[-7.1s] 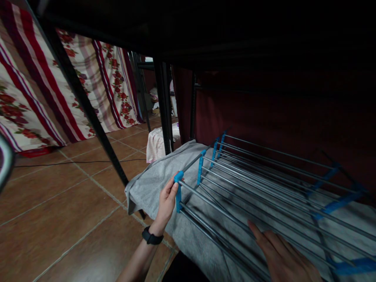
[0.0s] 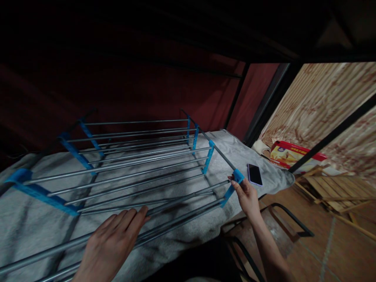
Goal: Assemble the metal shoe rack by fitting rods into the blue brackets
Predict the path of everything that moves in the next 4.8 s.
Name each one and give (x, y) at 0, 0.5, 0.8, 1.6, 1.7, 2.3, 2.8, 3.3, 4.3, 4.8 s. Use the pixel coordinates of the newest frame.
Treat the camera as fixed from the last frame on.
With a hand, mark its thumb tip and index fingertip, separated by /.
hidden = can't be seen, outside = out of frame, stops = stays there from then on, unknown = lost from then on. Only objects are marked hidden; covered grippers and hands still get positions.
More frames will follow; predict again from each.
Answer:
metal shoe rack with blue brackets: (141, 172) (142, 171) (143, 170) (148, 177) (148, 177) (148, 170) (150, 165) (150, 164) (151, 163) (151, 168)
silver metal rod: (138, 218) (134, 221) (132, 223) (141, 233) stops
left hand: (144, 221)/(147, 211) (142, 225)/(148, 213) (144, 230)/(156, 213) (167, 214)/(171, 201) (169, 208)/(173, 195) (187, 187)/(192, 180) (193, 179)/(198, 176) (192, 178)/(199, 174) (193, 177)/(199, 175) (195, 179)/(196, 177)
right hand: (233, 182)/(231, 178) (228, 189)/(232, 177) (227, 201)/(234, 185) (223, 196)/(221, 195) (221, 193)/(219, 191) (212, 180)/(209, 179) (206, 181)/(206, 174) stops

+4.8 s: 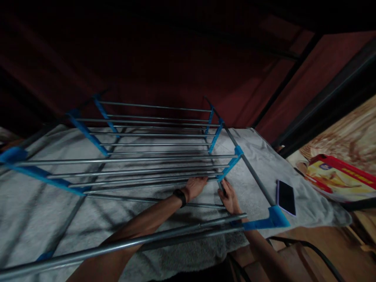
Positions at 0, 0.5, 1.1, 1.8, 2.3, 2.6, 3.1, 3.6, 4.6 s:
metal shoe rack with blue brackets: (160, 164) (162, 169) (158, 164) (160, 159) (161, 171) (160, 174) (148, 177) stops
left hand: (207, 185)/(208, 182) (207, 185)/(208, 185) (206, 185)/(205, 183) (205, 183)/(205, 183) (205, 186)/(205, 184) (193, 191)/(195, 181) (134, 227)/(146, 213) (131, 272)/(144, 246) outside
right hand: (221, 191)/(221, 178) (221, 193)/(222, 180) (221, 190)/(221, 178) (221, 191)/(221, 178) (221, 193)/(222, 179) (220, 192)/(222, 179) (239, 207)/(238, 201) (232, 266)/(221, 261) (143, 199)/(132, 202)

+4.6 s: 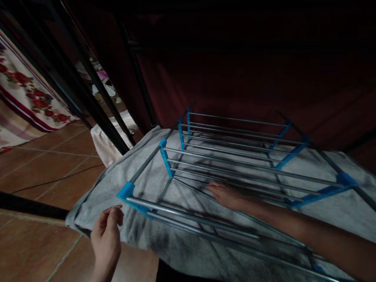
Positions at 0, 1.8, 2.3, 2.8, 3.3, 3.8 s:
metal shoe rack with blue brackets: (235, 176) (225, 169) stops
left hand: (120, 209)/(124, 211) (179, 180)/(177, 178) stops
right hand: (216, 193)/(205, 192) (187, 182)/(185, 184) (184, 184)/(185, 183) stops

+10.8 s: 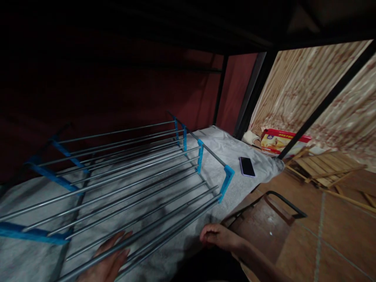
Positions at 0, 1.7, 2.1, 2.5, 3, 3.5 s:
metal shoe rack with blue brackets: (135, 180) (135, 180) (135, 180) (135, 180) (135, 180) (144, 197)
right hand: (204, 241)/(202, 243) (206, 237)/(205, 237) (196, 241)/(194, 243) (190, 249)/(183, 249) (162, 253)/(149, 255) (157, 255)/(149, 254)

